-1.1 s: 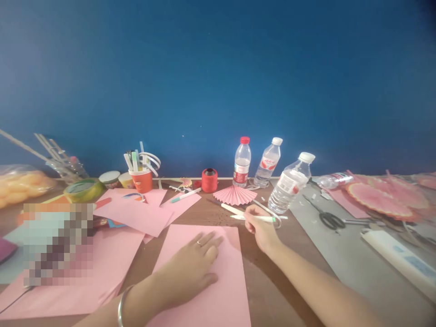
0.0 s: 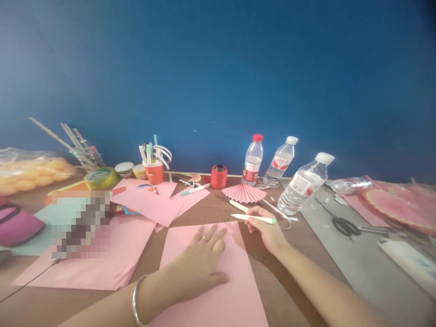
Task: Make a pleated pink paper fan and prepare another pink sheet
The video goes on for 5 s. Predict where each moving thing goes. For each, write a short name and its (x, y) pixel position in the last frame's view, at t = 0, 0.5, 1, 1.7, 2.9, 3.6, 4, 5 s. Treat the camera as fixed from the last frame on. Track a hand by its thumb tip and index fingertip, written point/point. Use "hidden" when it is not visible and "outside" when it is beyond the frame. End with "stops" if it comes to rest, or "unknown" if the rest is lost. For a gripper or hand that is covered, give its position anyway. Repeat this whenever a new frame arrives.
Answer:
pink paper sheet: (206, 274) (200, 268) (197, 257) stops
left hand: (225, 278)/(226, 250) (220, 267)/(218, 240) (221, 263)/(222, 241) (220, 263)/(222, 241) (221, 260)/(221, 244) (220, 258)/(224, 233) (220, 259)/(219, 245) (222, 259)/(220, 243)
right hand: (249, 217)/(248, 217) (246, 217)/(250, 223) (242, 217)/(249, 226) (244, 215)/(248, 225) (245, 216)/(249, 225) (241, 216)/(245, 225) stops

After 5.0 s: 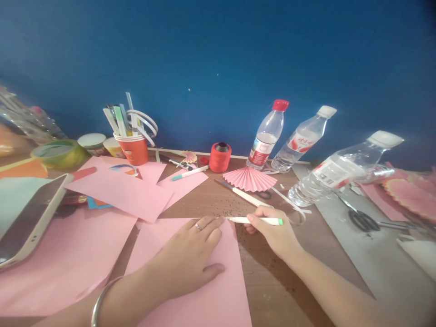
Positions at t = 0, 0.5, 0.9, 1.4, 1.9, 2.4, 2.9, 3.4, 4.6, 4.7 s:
left hand: (222, 266)/(219, 243) (221, 266)/(220, 242) (220, 265)/(226, 231) (222, 266)/(220, 242) (222, 266)/(222, 239) (222, 266)/(220, 243) (222, 265)/(222, 238) (222, 265)/(219, 241) (226, 279)/(229, 231) (226, 279)/(229, 231)

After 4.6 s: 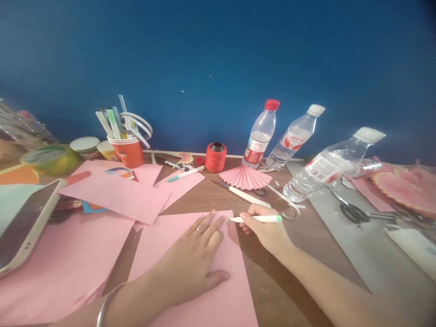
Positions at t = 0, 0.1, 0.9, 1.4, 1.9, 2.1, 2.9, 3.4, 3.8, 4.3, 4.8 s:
left hand: (224, 276)/(226, 229) (224, 276)/(226, 229) (224, 275)/(227, 226) (225, 275)/(229, 226) (225, 275)/(228, 227) (225, 274)/(229, 226) (224, 274)/(227, 228) (224, 260)/(225, 227) (223, 265)/(224, 232) (223, 264)/(224, 237) (223, 264)/(222, 240)
right hand: (241, 213)/(248, 224) (241, 213)/(248, 224) (241, 215)/(247, 225) (242, 219)/(251, 231) (245, 215)/(253, 227) (242, 216)/(250, 229) (244, 223)/(254, 233) (245, 211)/(244, 219) (242, 219)/(249, 229) (242, 222)/(246, 231) (243, 226)/(249, 235)

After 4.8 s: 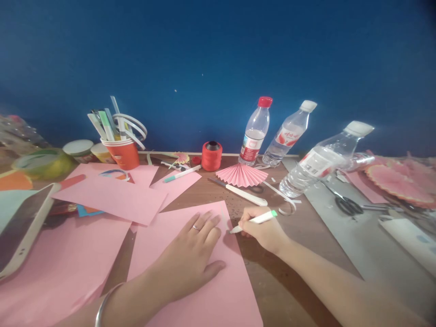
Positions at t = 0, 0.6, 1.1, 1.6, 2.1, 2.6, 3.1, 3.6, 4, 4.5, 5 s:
white marker with green end: (254, 222) (264, 208) (255, 222) (254, 222) (257, 223) (253, 222) (256, 226) (256, 225) (261, 224) (258, 224) (256, 224)
pink paper sheet: (190, 260) (189, 260) (190, 257) (191, 258) (191, 258) (191, 258) (191, 258) (191, 258) (191, 258) (189, 250) (191, 252)
right hand: (240, 223)/(246, 231) (250, 206)/(256, 214) (240, 218)/(248, 228) (241, 219)/(249, 229) (242, 219)/(250, 229) (240, 217)/(247, 227) (244, 225)/(251, 235) (243, 221)/(249, 232) (246, 222)/(254, 233) (238, 222)/(244, 228) (238, 219)/(248, 231)

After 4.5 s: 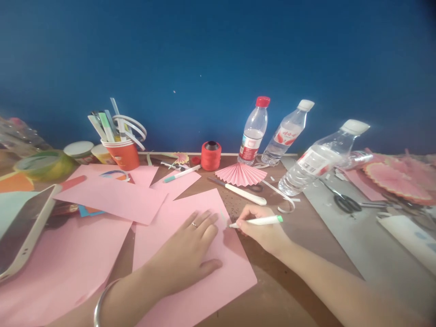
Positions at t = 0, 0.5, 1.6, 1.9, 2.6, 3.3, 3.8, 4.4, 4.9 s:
pink paper sheet: (189, 249) (191, 251) (187, 245) (188, 245) (188, 246) (188, 246) (183, 243) stops
left hand: (217, 260)/(219, 233) (220, 264)/(220, 235) (217, 250)/(213, 232) (216, 250)/(213, 236) (216, 252)/(214, 236) (217, 252)/(213, 237) (213, 243)/(211, 230) stops
right hand: (238, 221)/(243, 226) (238, 217)/(248, 229) (243, 218)/(252, 226) (239, 218)/(249, 229) (240, 223)/(249, 232) (245, 232)/(256, 236) (241, 222)/(252, 233) (243, 227)/(255, 237) (246, 234)/(257, 236)

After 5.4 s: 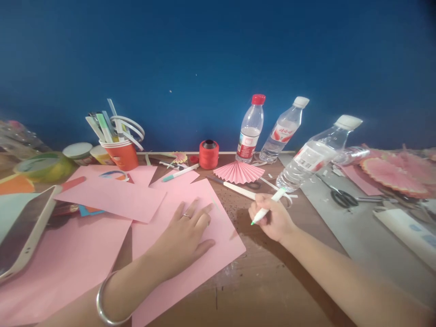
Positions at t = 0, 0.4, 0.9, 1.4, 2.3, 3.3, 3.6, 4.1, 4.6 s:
white marker with green end: (268, 206) (269, 204) (260, 209) (261, 224) (260, 224) (260, 222) stops
left hand: (212, 240)/(207, 230) (214, 253)/(211, 238) (212, 251)/(210, 232) (209, 234)/(209, 213) (208, 234)/(210, 212) (209, 234)/(210, 210) (209, 234)/(210, 210) (209, 234)/(207, 218) (209, 235)/(207, 218)
right hand: (257, 205)/(268, 213) (257, 201)/(268, 210) (246, 201)/(244, 213) (245, 226)/(256, 235) (247, 228)/(260, 232) (247, 225)/(259, 231) (242, 221)/(254, 230) (241, 220)/(253, 228) (247, 226)/(258, 232)

